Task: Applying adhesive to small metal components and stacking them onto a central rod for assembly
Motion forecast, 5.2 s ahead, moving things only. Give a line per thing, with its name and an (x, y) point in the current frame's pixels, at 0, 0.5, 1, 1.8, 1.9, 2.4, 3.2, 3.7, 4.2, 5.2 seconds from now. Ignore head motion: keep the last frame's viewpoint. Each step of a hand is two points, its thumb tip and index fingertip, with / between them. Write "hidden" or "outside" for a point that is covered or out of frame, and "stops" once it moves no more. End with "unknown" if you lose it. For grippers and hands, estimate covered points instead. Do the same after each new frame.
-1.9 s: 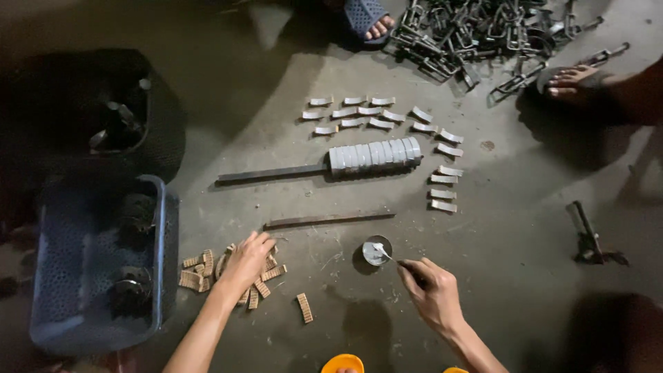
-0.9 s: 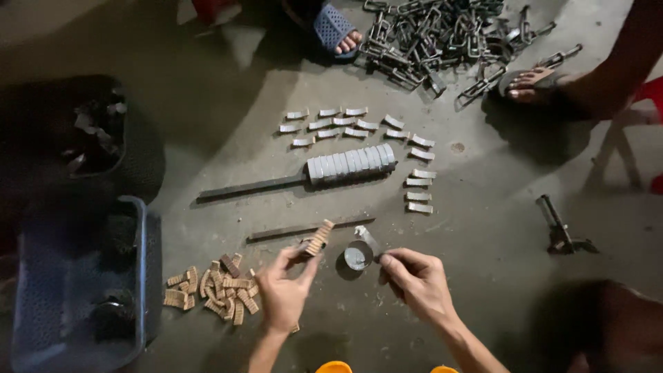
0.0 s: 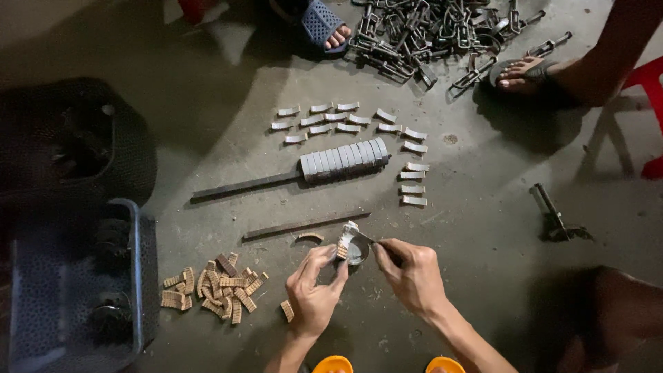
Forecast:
metal spatula with dark handle: (375, 243) (384, 229) (372, 220) (376, 244) (372, 261) (389, 232) (387, 277) (382, 266) (382, 265) (368, 254)
curved ribbed tan pad: (346, 240) (347, 266) (358, 255) (338, 238) (342, 242) (343, 248) (440, 163) stops
curved ribbed tan pad: (309, 237) (309, 237) (309, 237) (309, 237) (309, 237) (309, 237) (309, 237) (309, 237) (314, 242) (345, 240)
left hand: (344, 267)/(335, 257) (335, 260)/(340, 245) (362, 280)/(348, 255) (338, 262)/(328, 249) (341, 262)/(331, 254) (342, 267)/(332, 258) (437, 157)/(437, 151) (299, 220)/(298, 211) (314, 247)/(313, 251) (347, 265)/(335, 255)
right hand: (376, 251)/(373, 246) (386, 246)/(380, 237) (371, 241)/(369, 233) (379, 252)/(374, 244) (371, 270)/(366, 262) (393, 242)/(388, 242) (392, 285)/(392, 285) (383, 273)/(379, 267) (385, 274)/(383, 271) (373, 257)/(369, 267)

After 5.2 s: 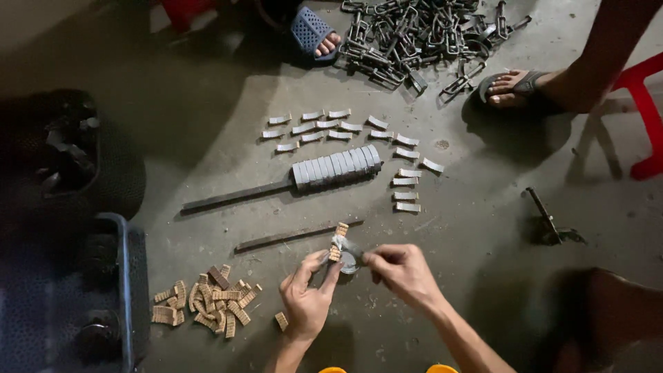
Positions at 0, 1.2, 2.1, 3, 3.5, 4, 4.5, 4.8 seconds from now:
metal spatula with dark handle: (362, 256) (346, 240) (365, 246) (448, 214) (431, 225) (375, 250) (361, 247) (351, 260)
curved ribbed tan pad: (338, 242) (345, 275) (332, 243) (367, 234) (404, 217) stops
curved ribbed tan pad: hidden hidden hidden hidden hidden hidden (273, 236) (330, 242)
left hand: (340, 268)/(328, 258) (341, 259)/(350, 245) (334, 267)/(323, 262) (360, 247)/(358, 238) (365, 228)/(364, 215) (220, 283)/(204, 287) (265, 254)/(259, 249) (333, 268)/(320, 254)
right hand: (366, 258)/(362, 269) (356, 258)/(349, 247) (370, 250)/(367, 256) (452, 223)/(444, 226) (437, 233)/(430, 235) (383, 262)/(379, 253) (368, 257)/(361, 258) (357, 265)/(353, 274)

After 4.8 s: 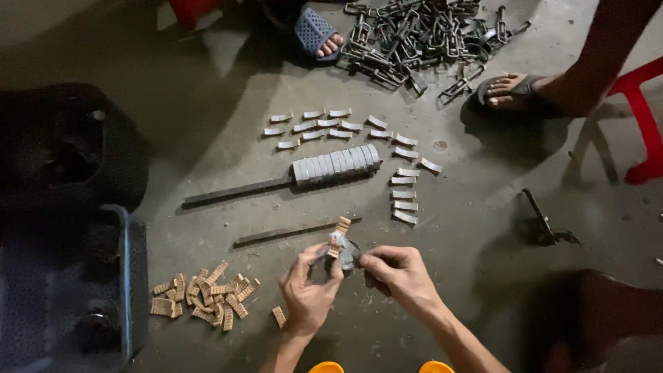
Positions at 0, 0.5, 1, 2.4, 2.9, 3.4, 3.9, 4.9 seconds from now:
metal spatula with dark handle: (357, 256) (376, 251) (387, 231) (360, 252) (384, 245) (372, 246) (442, 230) (377, 256)
curved ribbed tan pad: (338, 237) (342, 239) (347, 245) (347, 238) (338, 234) (348, 244) (346, 228) (411, 236)
left hand: (340, 263)/(328, 248) (343, 265)/(329, 257) (346, 271)/(333, 255) (347, 260)/(337, 252) (338, 256)/(326, 244) (350, 268)/(337, 267) (343, 246)/(334, 235) (355, 269)/(345, 230)
right hand: (364, 261)/(359, 270) (381, 263)/(373, 258) (392, 243)/(388, 251) (367, 260)/(370, 275) (391, 253)/(386, 255) (377, 256)/(373, 250) (447, 234)/(439, 236) (383, 258)/(389, 265)

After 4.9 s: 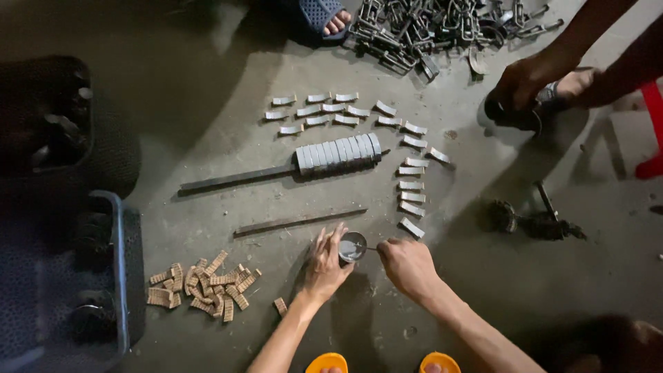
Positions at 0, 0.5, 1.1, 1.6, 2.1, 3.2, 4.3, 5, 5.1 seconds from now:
metal spatula with dark handle: (375, 249) (363, 261) (368, 262) (361, 265) (366, 257) (355, 265) (394, 229) (373, 225) (371, 224)
curved ribbed tan pad: (281, 307) (281, 307) (281, 307) (281, 307) (281, 321) (332, 254) (339, 252) (357, 259) (357, 258)
left hand: (352, 261)/(341, 222) (359, 261)/(334, 228) (254, 272)/(243, 270) (223, 278)/(197, 268) (262, 318)/(276, 302) (332, 275)/(324, 262) (333, 269)/(325, 247) (352, 279)/(346, 256) (349, 275)/(346, 262)
right hand: (381, 251)/(387, 258) (370, 264)/(371, 273) (374, 271)/(380, 270) (367, 273)/(374, 271) (368, 269)/(368, 251) (361, 269)/(358, 279) (398, 239)/(392, 240) (371, 241)/(369, 238) (369, 242)/(368, 238)

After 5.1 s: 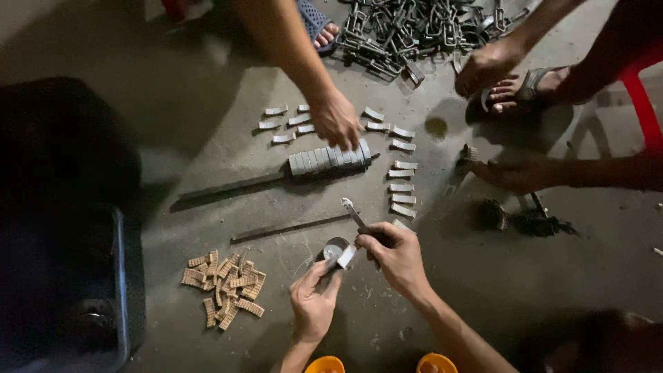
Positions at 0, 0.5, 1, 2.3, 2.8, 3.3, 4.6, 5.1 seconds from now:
metal spatula with dark handle: (362, 225) (356, 245) (365, 248) (439, 225) (378, 245) (366, 232) (387, 217) (346, 232)
curved ribbed tan pad: (347, 256) (328, 239) (337, 247) (430, 205) stops
curved ribbed tan pad: hidden hidden hidden hidden (247, 264) (285, 237) (338, 234) (343, 266)
left hand: (341, 275)/(338, 263) (331, 264)/(318, 257) (335, 269)/(323, 265) (386, 220)/(386, 214) (251, 267)/(247, 257) (278, 246)/(275, 231) (334, 253)/(323, 243) (339, 251)/(348, 236)
right hand: (359, 242)/(359, 238) (362, 253)/(362, 264) (367, 256)/(365, 258) (445, 236)/(441, 230) (384, 257)/(378, 250) (372, 241)/(367, 243) (393, 231)/(390, 221) (352, 250)/(347, 241)

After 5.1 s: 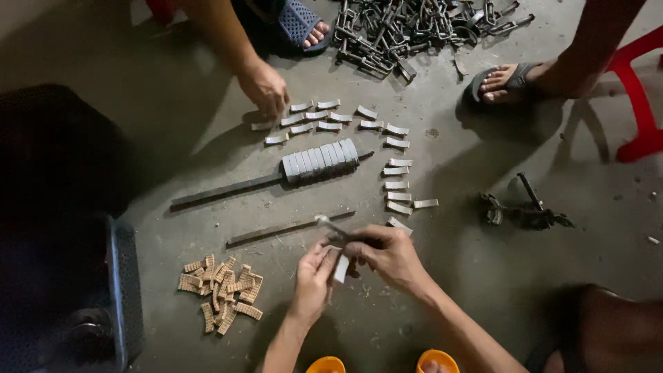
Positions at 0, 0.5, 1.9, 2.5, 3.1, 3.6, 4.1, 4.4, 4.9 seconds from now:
metal spatula with dark handle: (343, 233) (371, 212) (457, 205) (428, 209) (374, 241) (357, 252) (338, 263) (356, 243) (357, 245)
curved ribbed tan pad: (342, 266) (338, 233) (397, 201) (423, 189) stops
curved ribbed tan pad: hidden hidden hidden hidden hidden (205, 268) (319, 245) (316, 245) (324, 250)
left hand: (337, 252)/(346, 237) (337, 260)/(328, 247) (388, 212)/(385, 205) (360, 203)/(351, 207) (193, 291)/(194, 270) (204, 279)/(195, 276) (323, 272)/(310, 265) (320, 268)/(305, 263) (327, 275)/(313, 271)
right hand: (349, 251)/(344, 242) (377, 222)/(368, 220) (464, 213)/(455, 217) (434, 217)/(428, 219) (379, 251)/(374, 249) (361, 261)/(358, 248) (345, 265)/(343, 277) (361, 251)/(358, 249) (360, 253)/(356, 253)

